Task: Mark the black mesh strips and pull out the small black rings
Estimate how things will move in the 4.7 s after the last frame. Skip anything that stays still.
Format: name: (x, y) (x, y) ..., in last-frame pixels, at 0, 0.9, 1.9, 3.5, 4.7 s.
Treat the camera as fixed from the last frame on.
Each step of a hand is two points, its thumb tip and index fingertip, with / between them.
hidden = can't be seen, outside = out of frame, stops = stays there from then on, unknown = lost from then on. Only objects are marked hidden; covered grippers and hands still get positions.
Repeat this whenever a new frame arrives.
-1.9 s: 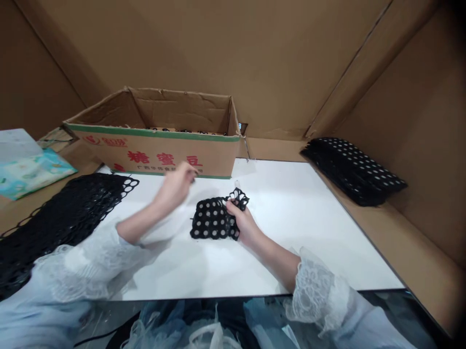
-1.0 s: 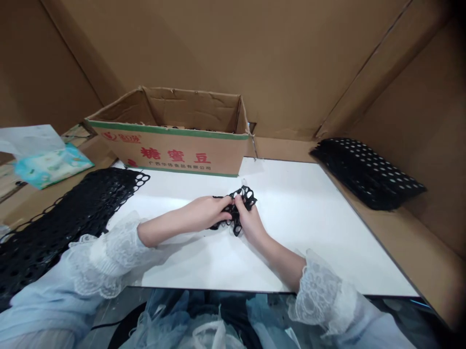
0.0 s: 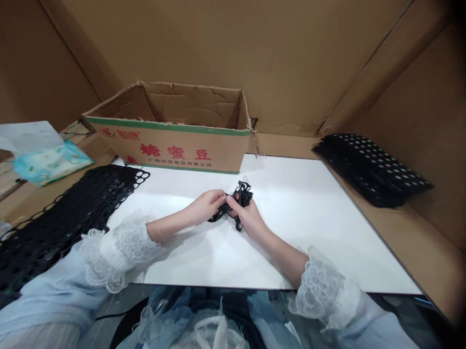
left hand: (230, 197)/(226, 207) (215, 155)/(213, 157) (231, 199)/(233, 193) unknown
right hand: (228, 198)/(232, 201) (231, 195)/(232, 200) (231, 197)/(231, 201) (235, 196)/(235, 207) (224, 206)/(225, 208)

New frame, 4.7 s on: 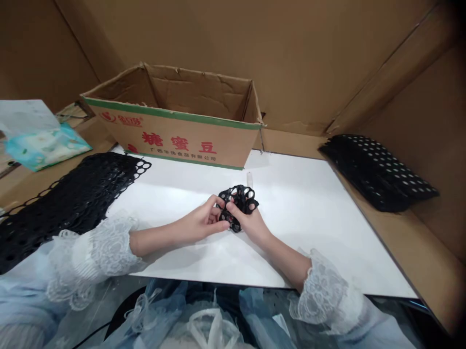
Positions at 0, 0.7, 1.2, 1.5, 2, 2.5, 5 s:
left hand: (230, 222)/(228, 212) (225, 220)/(223, 205) (219, 211)/(225, 205) (221, 211)/(223, 205) (220, 211)/(222, 212) (212, 190)/(214, 194) unknown
right hand: (229, 202)/(229, 204) (225, 207)/(226, 203) (224, 207)/(230, 203) (223, 210)/(226, 205) (224, 212)/(226, 205) (228, 209)/(231, 207) (234, 196)/(234, 194)

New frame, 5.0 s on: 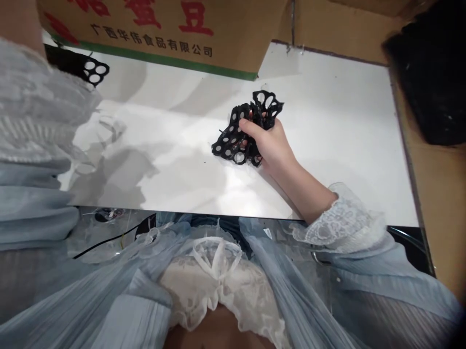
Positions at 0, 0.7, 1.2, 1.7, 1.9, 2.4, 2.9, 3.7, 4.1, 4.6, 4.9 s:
black mesh strip: (244, 131) (243, 137) (237, 145) (241, 139) (240, 136) (255, 128) (256, 127) (244, 135) (246, 132) (243, 131) (252, 133)
small black ring: hidden hidden hidden hidden hidden hidden hidden hidden hidden (241, 98) outside
right hand: (240, 118)/(240, 118) (240, 121)/(236, 129) (230, 131)/(230, 135) (229, 134)/(232, 132) (240, 120)/(239, 121) (253, 108)/(249, 114) (253, 110)/(245, 119) (248, 111)/(242, 126) (252, 107)/(243, 118) (246, 111)/(239, 119) (254, 109)/(247, 119)

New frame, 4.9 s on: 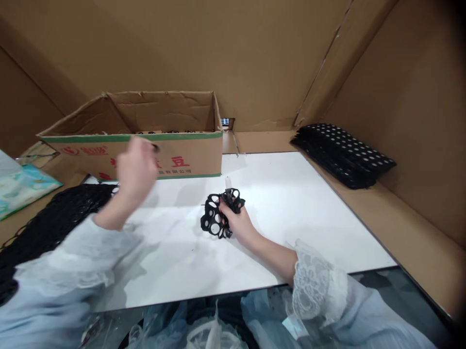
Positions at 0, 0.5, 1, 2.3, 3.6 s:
left hand: (151, 155)/(154, 150) (154, 120)/(148, 112) (202, 212)/(207, 202) (194, 203)/(195, 202) (140, 83)/(133, 75)
right hand: (217, 199)/(216, 204) (221, 193)/(219, 195) (209, 209)/(210, 206) (211, 210)/(207, 204) (208, 213)/(209, 208)

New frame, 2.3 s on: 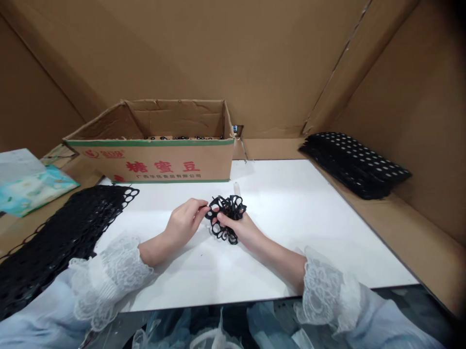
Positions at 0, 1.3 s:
left hand: (204, 208)/(205, 206) (159, 92)/(152, 86)

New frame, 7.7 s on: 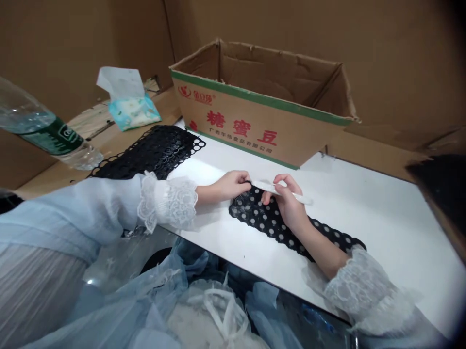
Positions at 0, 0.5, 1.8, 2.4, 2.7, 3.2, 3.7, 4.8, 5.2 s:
black mesh strip: (288, 226) (287, 226) (290, 218) (311, 223) (311, 223) (309, 222) stops
white marker pen: (282, 192) (289, 194) (307, 192) (316, 193) (302, 203) (301, 204) (298, 203) (289, 202) (286, 203)
left hand: (250, 186)/(249, 188) (250, 186)/(247, 189) (252, 175)/(248, 181) (264, 201)/(262, 192) (264, 199)/(256, 194) (261, 194)/(250, 196) (260, 192)/(251, 196) (256, 192)/(249, 197) (254, 192)/(245, 195)
right hand: (278, 184)/(278, 184) (280, 191)/(281, 190) (295, 183)/(292, 186) (299, 187)/(293, 186) (284, 196)/(286, 198) (283, 197)/(287, 200) (283, 196)/(284, 200) (270, 197)/(275, 198) (268, 199)/(271, 200)

